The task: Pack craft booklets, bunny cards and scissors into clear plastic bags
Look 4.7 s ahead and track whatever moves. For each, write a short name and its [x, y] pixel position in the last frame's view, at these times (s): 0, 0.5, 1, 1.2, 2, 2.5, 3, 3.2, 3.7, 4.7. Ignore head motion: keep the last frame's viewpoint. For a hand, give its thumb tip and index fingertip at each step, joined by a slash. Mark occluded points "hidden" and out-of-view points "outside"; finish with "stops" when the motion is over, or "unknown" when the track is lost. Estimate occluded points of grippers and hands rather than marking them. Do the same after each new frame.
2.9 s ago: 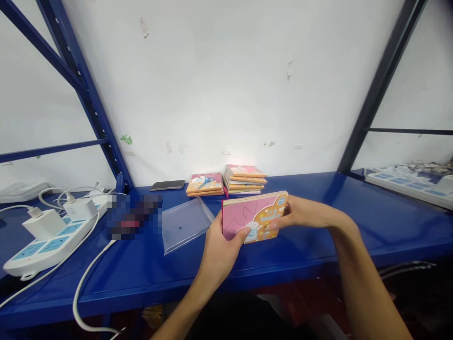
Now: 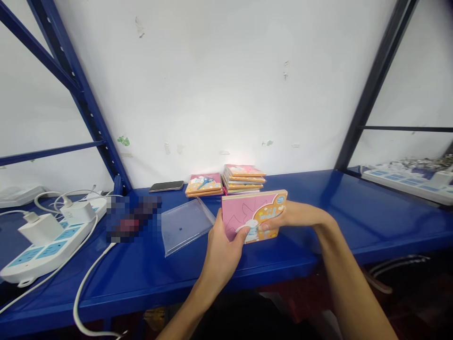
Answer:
pink craft booklet with bunny card: [253, 217] [183, 179] [157, 172] [160, 174] [172, 182] [185, 191] [187, 195] [188, 200] [186, 203] [184, 200]
clear plastic bag: [185, 226] [185, 226] [185, 226] [185, 229] [212, 242] [231, 240] [236, 241] [239, 249] [236, 248] [232, 239]
left hand: [246, 225]/[239, 207] [199, 195]/[187, 188] [168, 185]/[149, 171] [170, 185]/[152, 174] [178, 187]/[163, 174] [184, 195]/[176, 181] [187, 199]/[178, 187] [188, 203]/[181, 193] [187, 205]/[181, 195] [186, 202]/[175, 191]
right hand: [264, 231]/[243, 214] [268, 217]/[253, 213] [212, 218]/[228, 223] [210, 218]/[218, 219] [217, 190]/[223, 207] [222, 180]/[224, 201] [223, 182]/[228, 203] [220, 188]/[229, 209] [219, 191]/[227, 209] [221, 204]/[218, 209]

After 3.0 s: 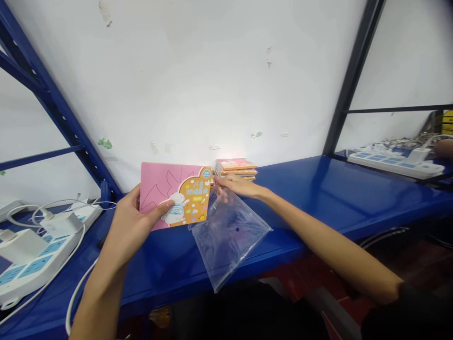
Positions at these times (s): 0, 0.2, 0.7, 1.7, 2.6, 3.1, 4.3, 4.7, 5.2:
pink craft booklet with bunny card: [176, 195] [177, 199] [176, 203] [174, 199] [182, 201] [186, 205] [181, 209] stops
clear plastic bag: [229, 235] [232, 243] [229, 241] [226, 234] [233, 235] [234, 237] [233, 234] [234, 229] [233, 225]
left hand: [176, 199]/[166, 187] [177, 202]/[170, 192] [177, 204]/[170, 195] [176, 201]/[165, 191] [182, 202]/[173, 192] [185, 208]/[179, 195] [183, 211]/[177, 198] stops
right hand: [213, 177]/[220, 199] [210, 184]/[221, 204] [210, 187]/[220, 204] [213, 200]/[211, 205] [220, 201]/[212, 206] [217, 199]/[213, 202] [222, 201]/[208, 190] [221, 193]/[208, 183] [220, 189]/[207, 181]

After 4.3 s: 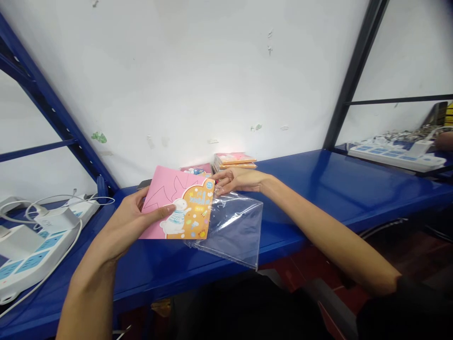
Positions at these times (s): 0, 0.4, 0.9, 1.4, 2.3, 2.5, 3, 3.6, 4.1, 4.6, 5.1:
pink craft booklet with bunny card: [177, 204] [176, 204] [179, 205] [177, 206] [179, 202] [182, 205] [186, 207] [182, 164] [190, 180] [193, 188] [199, 203]
clear plastic bag: [231, 229] [231, 223] [231, 220] [230, 222] [230, 219] [232, 219] [233, 227] [208, 204] [198, 194] [195, 194] [199, 203]
left hand: [179, 206]/[173, 193] [177, 205]/[173, 190] [178, 205]/[174, 190] [176, 208]/[172, 191] [178, 205]/[175, 189] [180, 208]/[178, 189] [183, 210]/[182, 191] [141, 174]/[166, 168] [181, 182]/[171, 166] [159, 177]/[173, 175] [177, 184]/[177, 179]
right hand: [220, 195]/[205, 184] [219, 188]/[206, 177] [217, 183]/[204, 175] [216, 185]/[202, 177] [214, 181]/[204, 175] [214, 181]/[203, 175] [218, 200]/[210, 202] [215, 169]/[213, 174] [212, 169]/[205, 168] [210, 171]/[204, 169] [205, 179]/[201, 179]

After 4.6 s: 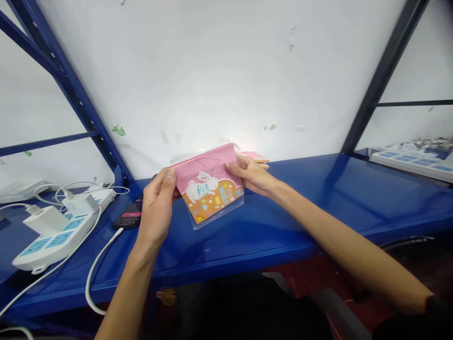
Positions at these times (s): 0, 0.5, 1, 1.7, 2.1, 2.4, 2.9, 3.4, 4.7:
pink craft booklet with bunny card: [207, 183] [212, 198] [197, 199] [199, 199] [198, 199] [197, 200] [197, 202] [212, 212] [221, 230]
clear plastic bag: [210, 189] [212, 198] [197, 199] [199, 199] [198, 199] [197, 200] [197, 202] [212, 212] [221, 230]
small pink scissors: hidden hidden hidden [232, 176] [231, 149] [193, 158] [200, 216] [220, 228] [224, 238]
left hand: [177, 170]/[190, 168] [193, 178]/[192, 173] [185, 183]/[180, 176] [183, 179]/[183, 178] [183, 180]/[183, 178] [183, 183]/[184, 178] [182, 183]/[184, 177] [194, 195]/[194, 187] [215, 210]/[212, 203]
right hand: [225, 167]/[218, 166] [219, 175]/[214, 174] [224, 187]/[218, 187] [238, 176]/[228, 176] [232, 135]/[231, 134] [182, 140]/[173, 148] [166, 165]/[166, 173] [221, 188]/[216, 184] [227, 198]/[222, 200]

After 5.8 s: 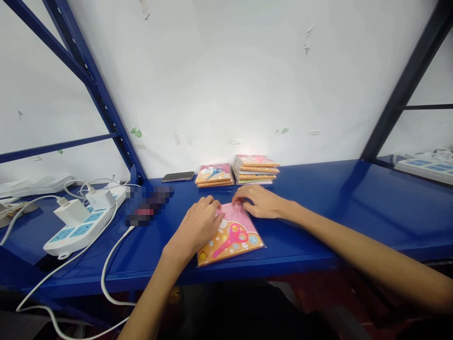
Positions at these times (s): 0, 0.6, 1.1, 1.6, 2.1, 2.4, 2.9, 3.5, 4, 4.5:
pink craft booklet with bunny card: [229, 233] [228, 233] [228, 231] [229, 235] [229, 236] [229, 236] [217, 176] [216, 169] stops
clear plastic bag: [229, 233] [228, 233] [228, 231] [229, 235] [229, 236] [229, 236] [217, 176] [216, 169] stops
small pink scissors: [231, 240] [231, 238] [232, 238] [235, 239] [235, 242] [236, 243] [218, 188] [219, 171] stops
red craft booklet with bunny card: hidden hidden hidden hidden hidden hidden hidden [251, 164] [254, 162] [263, 162]
clear plastic bag: hidden hidden hidden hidden hidden hidden hidden [251, 164] [254, 162] [263, 162]
small pink scissors: hidden hidden hidden hidden hidden hidden hidden hidden [259, 160] [269, 159]
left hand: [222, 211]/[221, 210] [219, 214]/[217, 212] [205, 208]/[204, 204] [236, 262]/[226, 213] [233, 263]/[229, 207] [234, 272]/[230, 202] [213, 215]/[191, 167] [211, 206]/[201, 178] [209, 204]/[206, 184] [205, 205]/[211, 193]
right hand: [247, 204]/[234, 206] [245, 204]/[232, 208] [248, 195]/[242, 200] [237, 202]/[240, 203] [233, 203]/[238, 206] [231, 203]/[232, 210] [225, 155]/[234, 166] [243, 150]/[243, 151] [263, 161]/[263, 162] [273, 161]/[273, 165]

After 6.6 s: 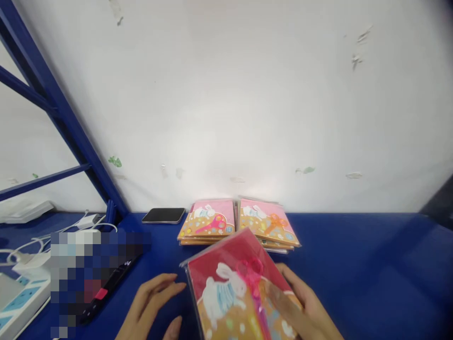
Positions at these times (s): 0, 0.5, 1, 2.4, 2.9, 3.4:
red craft booklet with bunny card: [241, 293] [245, 305] [249, 319] [242, 298] [230, 299] [228, 299]
clear plastic bag: [241, 293] [245, 307] [250, 322] [287, 300] [325, 302] [362, 303]
small pink scissors: [255, 288] [257, 297] [260, 307] [245, 297] [241, 290] [269, 282]

